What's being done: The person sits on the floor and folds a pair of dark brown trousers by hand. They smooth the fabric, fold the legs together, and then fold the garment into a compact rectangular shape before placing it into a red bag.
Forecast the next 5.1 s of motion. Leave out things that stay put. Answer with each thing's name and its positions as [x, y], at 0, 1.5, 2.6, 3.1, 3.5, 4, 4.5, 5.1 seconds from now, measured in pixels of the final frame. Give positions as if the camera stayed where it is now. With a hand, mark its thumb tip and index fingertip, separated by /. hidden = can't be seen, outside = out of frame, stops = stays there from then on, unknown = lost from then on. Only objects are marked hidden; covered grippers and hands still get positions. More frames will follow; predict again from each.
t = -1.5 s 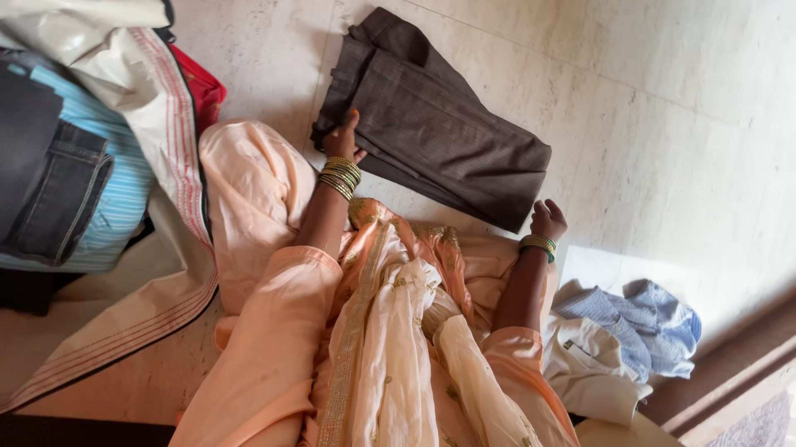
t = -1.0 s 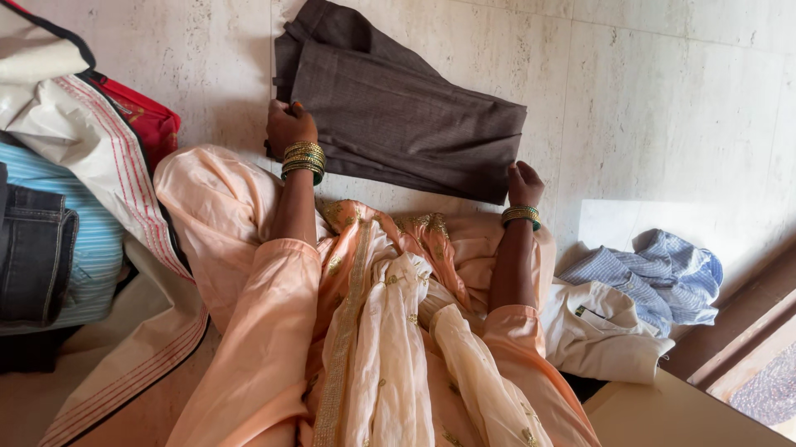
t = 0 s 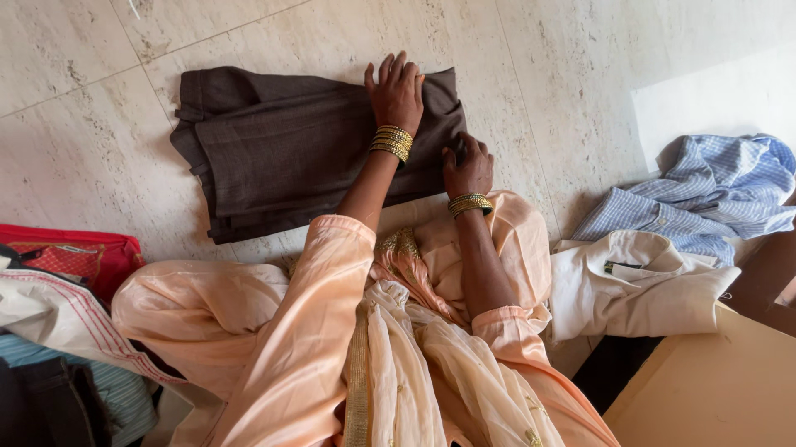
dark brown trousers: [321, 147] [324, 136] [311, 140] [311, 144] [298, 137] [306, 152] [298, 161] [264, 150]
left hand: [422, 77]/[415, 68] [427, 67]/[423, 56] [374, 145]/[354, 108] [300, 137]/[259, 113] [344, 141]/[315, 105] [304, 162]/[263, 136] [363, 180]/[359, 161] [209, 155]/[192, 130]
right hand: [446, 149]/[462, 129] [415, 154]/[435, 124] [361, 142]/[376, 95] [403, 111]/[435, 79] [367, 122]/[392, 80] [421, 138]/[457, 114] [389, 152]/[396, 132] [332, 201]/[344, 176]

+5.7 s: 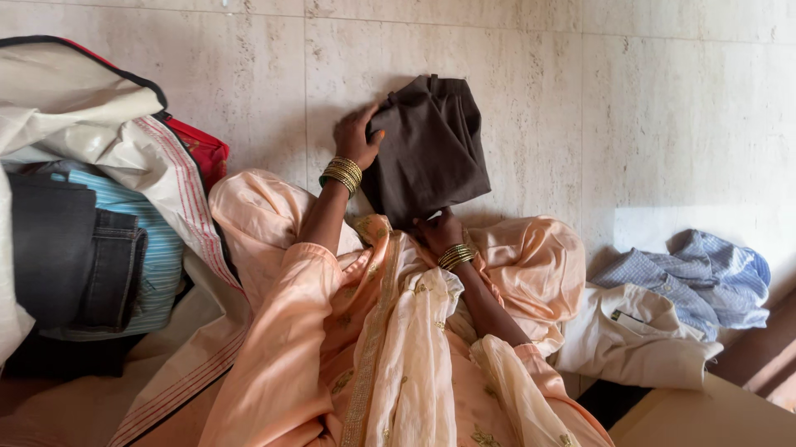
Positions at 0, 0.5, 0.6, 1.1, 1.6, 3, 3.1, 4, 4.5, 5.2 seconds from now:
dark brown trousers: [423, 149] [418, 141] [420, 142] [415, 139] [413, 138] [443, 161] [436, 172] [436, 162] [435, 169] [434, 160]
left hand: [381, 132]/[374, 105] [416, 157]/[414, 128] [415, 155]/[415, 127] [387, 127]/[362, 101] [402, 138]/[387, 110] [367, 162]/[378, 141] [359, 165]/[371, 145] [415, 153]/[398, 122] [430, 141]/[425, 110] [431, 150]/[420, 115]
right hand: [418, 216]/[433, 206] [412, 155]/[432, 121] [414, 151]/[437, 120] [436, 138]/[462, 115] [411, 131]/[438, 102] [520, 176]/[520, 163] [526, 178]/[523, 164] [455, 147]/[486, 130] [435, 142]/[451, 113] [449, 144]/[474, 118]

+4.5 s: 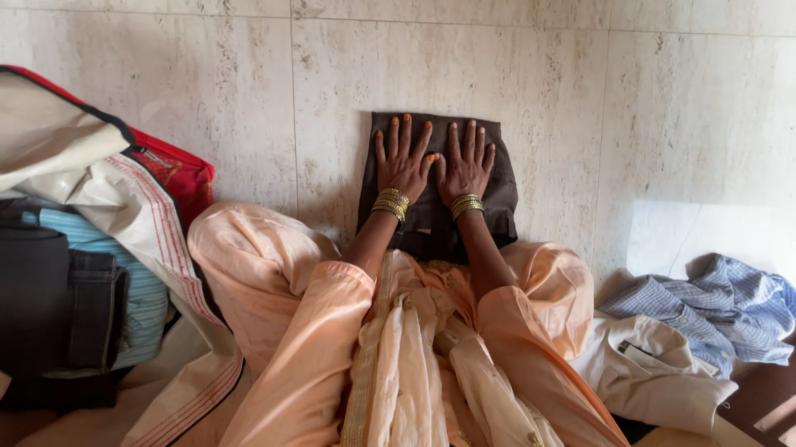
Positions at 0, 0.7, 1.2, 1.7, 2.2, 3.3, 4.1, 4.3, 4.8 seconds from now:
dark brown trousers: [438, 184] [436, 175] [442, 171] [455, 168] [474, 151] [465, 172] [361, 218] [175, 341] [97, 415]
left hand: [433, 153]/[428, 120] [434, 164]/[422, 127] [397, 142]/[365, 123] [431, 145]/[424, 149] [424, 200]/[451, 192] [439, 155]/[403, 109] [335, 252]/[336, 247] [150, 393]/[152, 363] outside
right hand: [438, 154]/[456, 122] [453, 158]/[481, 130] [501, 151]/[527, 140] [506, 150]/[504, 146] [585, 168]/[591, 163] [511, 194]/[551, 198] [385, 250]/[391, 233] [204, 358]/[209, 305] [77, 408]/[58, 361]

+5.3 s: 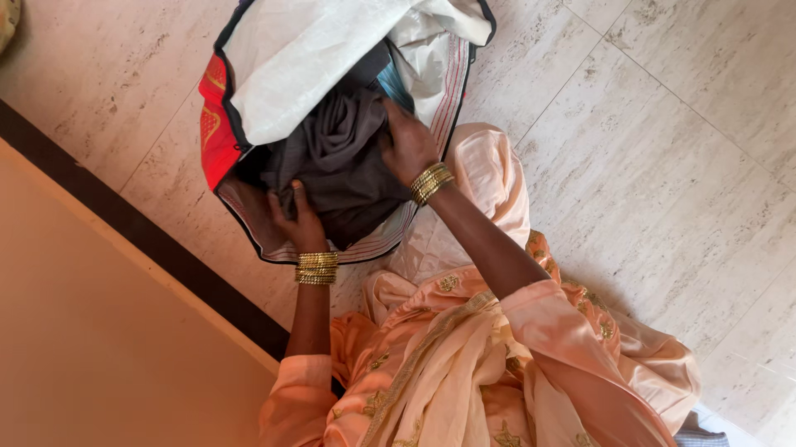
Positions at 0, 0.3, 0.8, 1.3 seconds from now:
dark brown trousers: [338, 161] [354, 155] [376, 145] [407, 145]
left hand: [300, 185]/[275, 180] [372, 188]/[344, 169] [389, 114]/[345, 75] [448, 131]/[413, 88]
right hand: [390, 138]/[390, 96] [415, 150]/[414, 96] [392, 148]/[400, 78] [508, 220]/[517, 197]

